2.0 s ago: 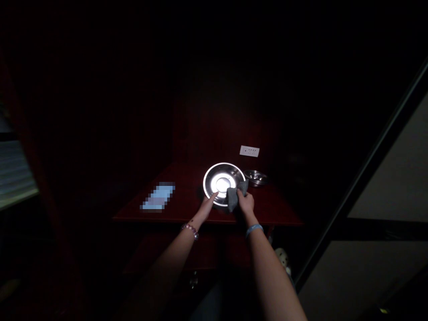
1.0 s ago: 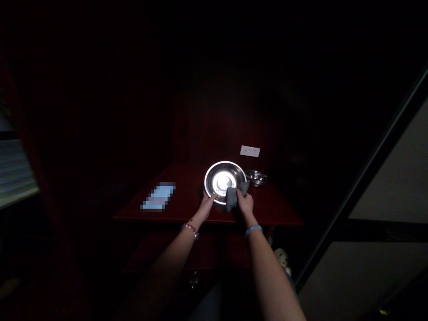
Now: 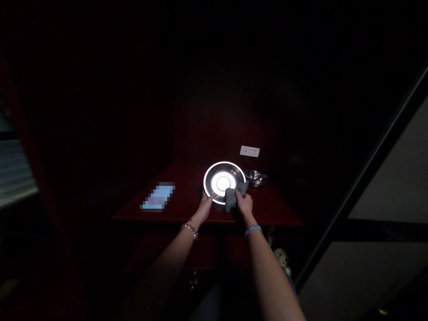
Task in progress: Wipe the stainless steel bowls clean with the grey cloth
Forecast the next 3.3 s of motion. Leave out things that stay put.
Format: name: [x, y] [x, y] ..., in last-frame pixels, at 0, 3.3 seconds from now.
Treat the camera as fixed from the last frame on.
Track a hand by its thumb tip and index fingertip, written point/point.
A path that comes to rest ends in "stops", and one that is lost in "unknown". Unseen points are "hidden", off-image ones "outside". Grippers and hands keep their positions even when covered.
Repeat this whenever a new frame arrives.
left hand: [218, 192]/[210, 180] [226, 196]/[217, 186]

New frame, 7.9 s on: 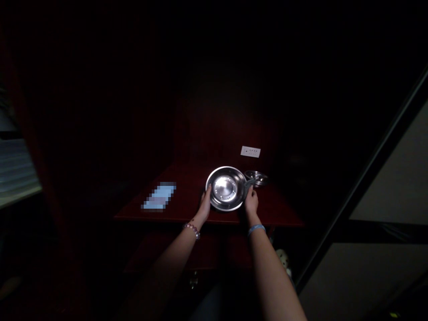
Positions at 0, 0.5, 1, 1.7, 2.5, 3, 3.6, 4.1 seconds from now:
right hand: [251, 187]/[246, 190] [245, 187]/[240, 191] [242, 187]/[239, 191] [240, 190]/[239, 192] [241, 189]/[241, 192] [241, 190]/[240, 192] [243, 192]/[241, 196] [240, 192]/[239, 195]

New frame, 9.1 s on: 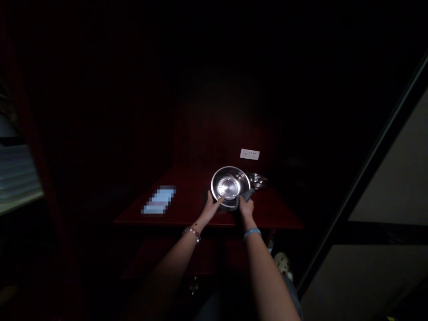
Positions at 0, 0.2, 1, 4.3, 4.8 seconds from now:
grey cloth: [245, 197] [244, 197] [246, 192] [220, 197] [245, 194]
right hand: [240, 197]/[239, 197] [239, 197]/[239, 197] [247, 189]/[249, 192] [214, 200]/[213, 206] [232, 204]/[233, 198]

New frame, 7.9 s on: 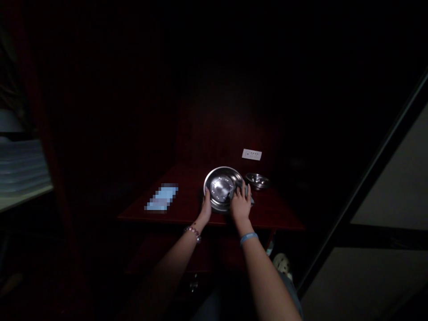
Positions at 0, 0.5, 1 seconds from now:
grey cloth: [241, 194] [242, 200] [222, 198]
right hand: [234, 197]/[232, 187] [230, 203]/[228, 198] [213, 199]/[211, 202]

